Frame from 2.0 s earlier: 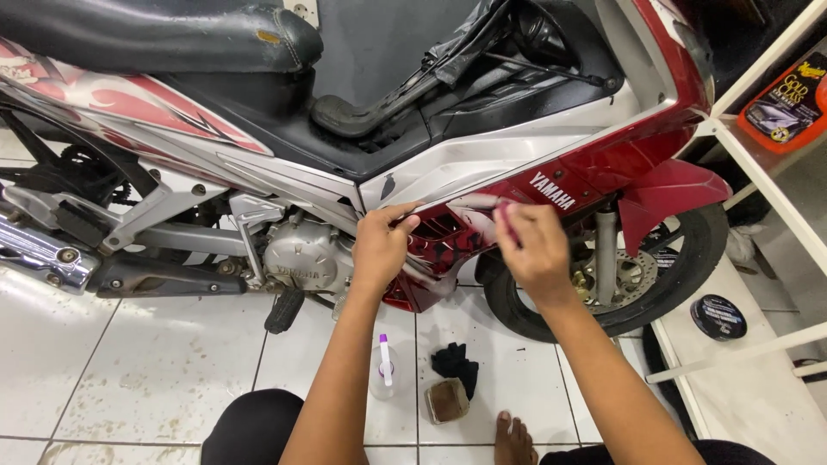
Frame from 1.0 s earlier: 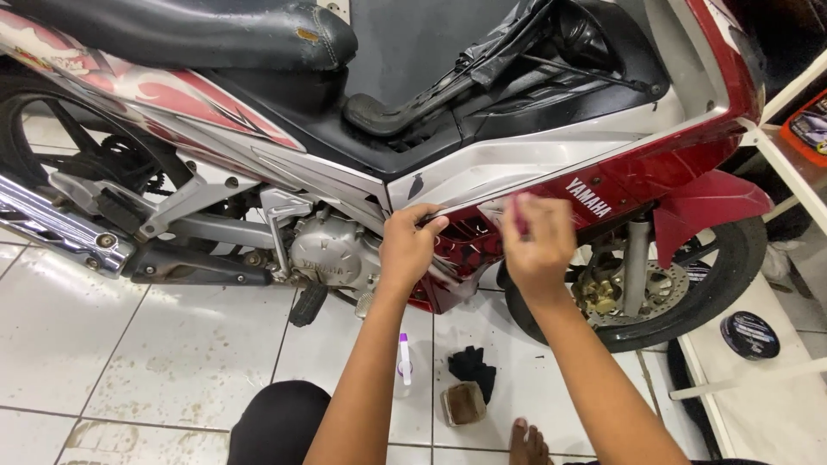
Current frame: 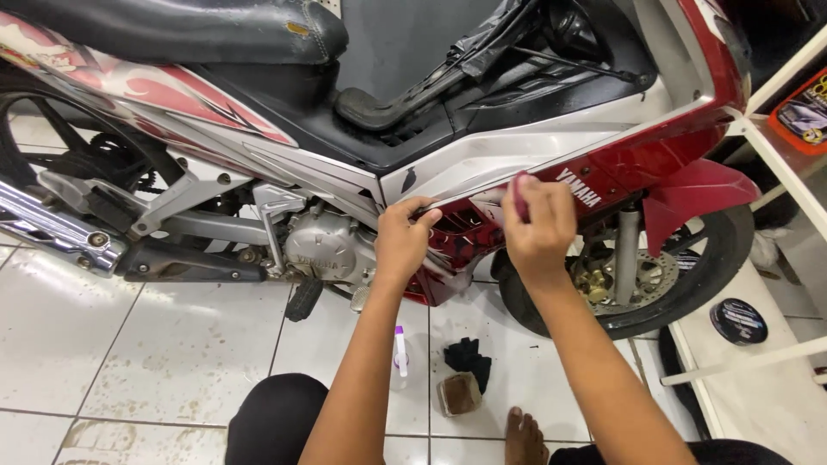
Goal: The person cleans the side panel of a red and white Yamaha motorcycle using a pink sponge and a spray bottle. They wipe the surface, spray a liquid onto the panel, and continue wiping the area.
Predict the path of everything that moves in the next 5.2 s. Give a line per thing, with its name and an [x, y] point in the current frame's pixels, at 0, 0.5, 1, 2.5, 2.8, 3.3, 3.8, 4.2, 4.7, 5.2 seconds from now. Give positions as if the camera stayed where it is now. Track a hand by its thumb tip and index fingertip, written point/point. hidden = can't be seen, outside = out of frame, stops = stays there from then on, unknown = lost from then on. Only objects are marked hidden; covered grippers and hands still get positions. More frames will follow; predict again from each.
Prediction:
pink sponge: [521, 195] [582, 185] [563, 186] [555, 191] [506, 207] [520, 205] [514, 210] [541, 208] [537, 229] [539, 231]
right hand: [517, 181]/[517, 187] [579, 166]/[583, 174] [550, 173]/[556, 179] [549, 173]/[550, 181] [500, 199]/[500, 200] [514, 192]/[513, 198] [508, 215]/[511, 215] [540, 200]/[541, 206] [535, 218]/[531, 223] [531, 223]/[532, 226]

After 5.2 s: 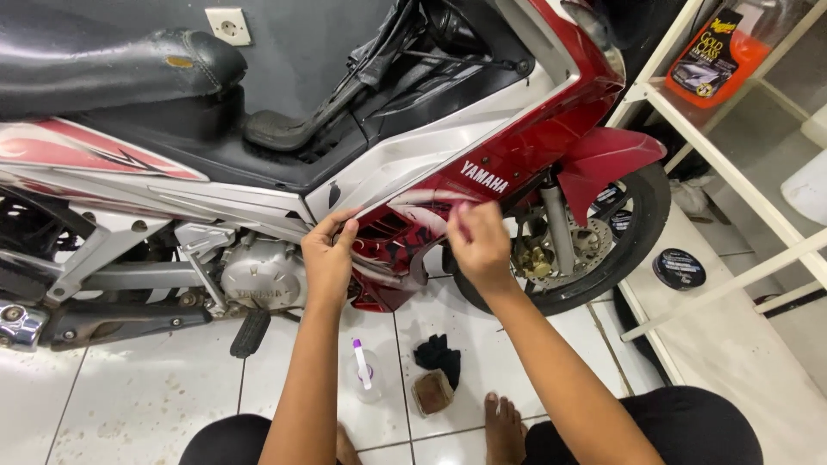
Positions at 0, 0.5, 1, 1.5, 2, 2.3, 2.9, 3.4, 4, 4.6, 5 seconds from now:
pink sponge: [464, 220] [485, 204] [475, 208] [492, 208] [526, 194] [505, 208] [517, 202] [497, 215] [509, 213] [536, 189] [480, 230]
right hand: [455, 213]/[456, 216] [480, 188]/[481, 202] [466, 197]/[466, 204] [484, 193]/[486, 204] [526, 183]/[529, 190] [503, 193]/[507, 203] [517, 189]/[519, 191] [500, 202]/[501, 207] [507, 193]/[506, 200] [538, 174]/[537, 177] [480, 216]/[478, 226]

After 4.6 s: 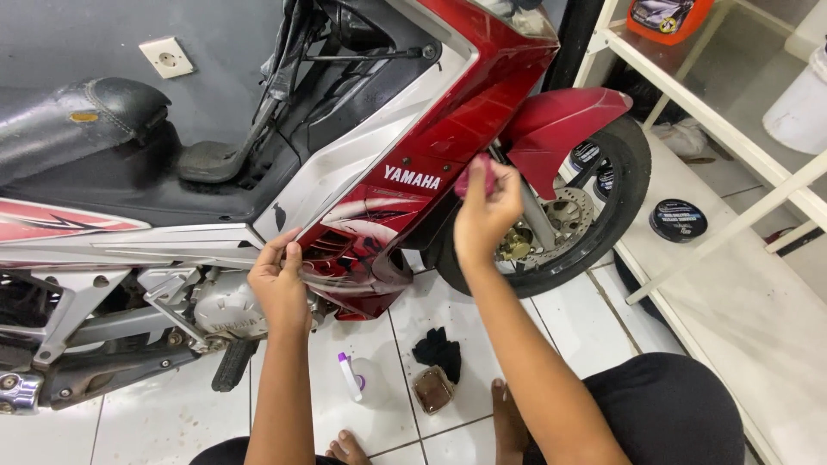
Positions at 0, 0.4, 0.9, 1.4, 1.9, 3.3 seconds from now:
pink sponge: [477, 177] [431, 229] [421, 237] [434, 223] [451, 207] [458, 189]
right hand: [475, 161]/[476, 164] [428, 214]/[428, 225] [418, 224]/[419, 235] [426, 211]/[425, 218] [444, 194]/[443, 197] [451, 174]/[464, 179]

